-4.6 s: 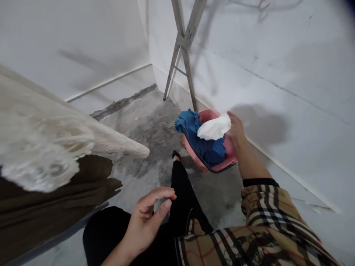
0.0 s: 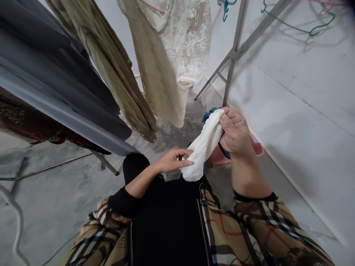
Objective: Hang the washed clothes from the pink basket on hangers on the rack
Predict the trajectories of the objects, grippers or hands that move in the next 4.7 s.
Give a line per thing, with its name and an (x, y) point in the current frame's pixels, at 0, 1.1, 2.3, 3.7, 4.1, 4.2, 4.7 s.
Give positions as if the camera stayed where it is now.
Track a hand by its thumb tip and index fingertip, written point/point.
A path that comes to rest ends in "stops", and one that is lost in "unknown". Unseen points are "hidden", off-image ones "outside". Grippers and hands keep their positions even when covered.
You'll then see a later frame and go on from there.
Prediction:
white knit top: (203, 146) (207, 144) (159, 150) (158, 154) (168, 152) (171, 154) (185, 157)
white wire hanger: hidden hidden hidden (265, 15) (203, 130) (199, 140) (197, 136)
left hand: (193, 165)/(192, 161) (193, 149)/(193, 153) (159, 131)/(165, 142) (157, 126)/(163, 134) (170, 128)/(173, 135) (175, 131)/(177, 138) (181, 142)/(173, 144)
right hand: (221, 115)/(214, 116) (239, 104)/(232, 106) outside (255, 31)/(262, 30) (199, 144)/(198, 140) (189, 151)/(189, 146) (190, 145)/(192, 149)

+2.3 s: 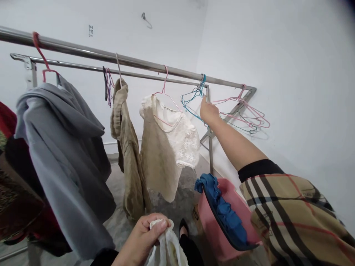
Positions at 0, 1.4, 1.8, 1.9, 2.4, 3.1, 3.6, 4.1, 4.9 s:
white knit top: (165, 248) (163, 255) (176, 251) (181, 253) (192, 255) (196, 253) (193, 246) (162, 230) (177, 247)
white wire hanger: hidden (227, 140) (204, 210) (202, 225) (200, 219) (204, 218) (208, 213) (217, 255) (198, 209)
left hand: (169, 220)/(169, 232) (165, 211)/(167, 219) (179, 216)/(179, 222) (184, 220)/(183, 226) (188, 232)/(177, 234) (189, 235)/(184, 222) (179, 219)/(178, 223) (170, 207)/(167, 210) (175, 213)/(177, 206)
right hand: (204, 111)/(205, 97) (225, 147)/(228, 144) (204, 231)/(201, 225) (194, 244)/(193, 234) (194, 235)/(196, 239) (202, 233)/(201, 238) (207, 226)/(207, 230) (230, 252)/(227, 265) (203, 219)/(204, 211)

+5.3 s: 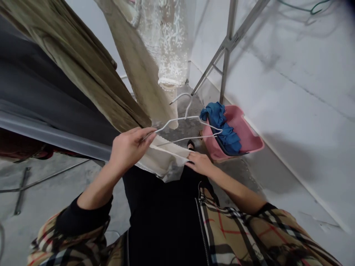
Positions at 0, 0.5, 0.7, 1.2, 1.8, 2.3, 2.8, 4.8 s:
white knit top: (165, 159) (173, 151) (172, 150) (172, 149) (178, 149) (212, 148) (222, 148) (198, 66)
white wire hanger: (186, 128) (171, 127) (170, 126) (167, 120) (174, 131) (207, 120) (228, 117) hidden
blue ruffled blouse: (222, 129) (222, 129) (222, 129) (222, 129) (222, 129) (222, 129) (222, 129) (219, 118)
left hand: (154, 134)/(155, 130) (139, 141)/(140, 138) (137, 143)/(138, 139) (129, 142)/(130, 138) (146, 141)/(148, 141) (158, 134)/(158, 133) (155, 124)/(157, 119) (187, 128)/(184, 130)
right hand: (185, 160)/(186, 158) (212, 142)/(215, 142) (215, 137)/(219, 137) (216, 132)/(222, 133) (219, 138)/(212, 134) (265, 135)/(260, 138) (290, 138)/(285, 141) (218, 114)/(219, 115)

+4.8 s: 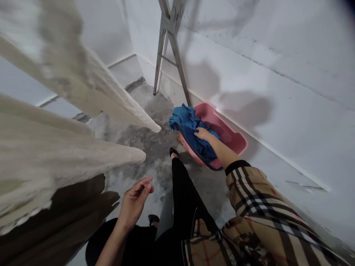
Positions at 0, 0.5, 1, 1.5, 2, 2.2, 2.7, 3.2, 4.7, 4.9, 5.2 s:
blue ruffled blouse: (192, 132) (191, 130) (192, 184) (192, 192) (188, 200) (186, 208) (194, 203) (198, 246) hidden outside (206, 256)
left hand: (151, 184)/(151, 179) (159, 175)/(159, 173) unknown
right hand: (190, 127)/(191, 125) (190, 113)/(187, 112) (182, 245)/(167, 236) (201, 254)/(191, 236) (202, 188)/(197, 175) (216, 185)/(208, 176) (250, 215)/(221, 202) outside/(203, 264) unknown

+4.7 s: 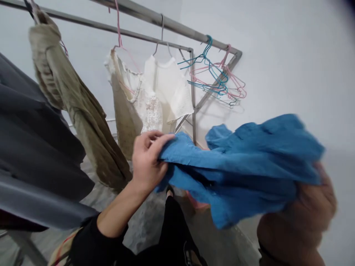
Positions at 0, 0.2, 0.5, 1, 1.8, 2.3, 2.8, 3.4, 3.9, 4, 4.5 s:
blue ruffled blouse: (241, 170) (202, 182) (194, 197) (189, 200) (187, 195) (181, 194) (186, 194) (189, 197) (183, 197) (180, 198) (185, 195)
blue wire hanger: (206, 74) (206, 74) (206, 74) (204, 69) (201, 62) (209, 123) (219, 188) (191, 198) (192, 179) (190, 179) (182, 179)
left hand: (162, 154)/(171, 139) (156, 167)/(160, 153) (175, 190)/(179, 184) (176, 193)/(169, 194) (173, 191)/(166, 193) (169, 175)/(168, 181) (171, 172)/(170, 175) (182, 191)/(183, 191) (172, 183)/(174, 179) (172, 182)/(175, 178) (163, 184)/(164, 179)

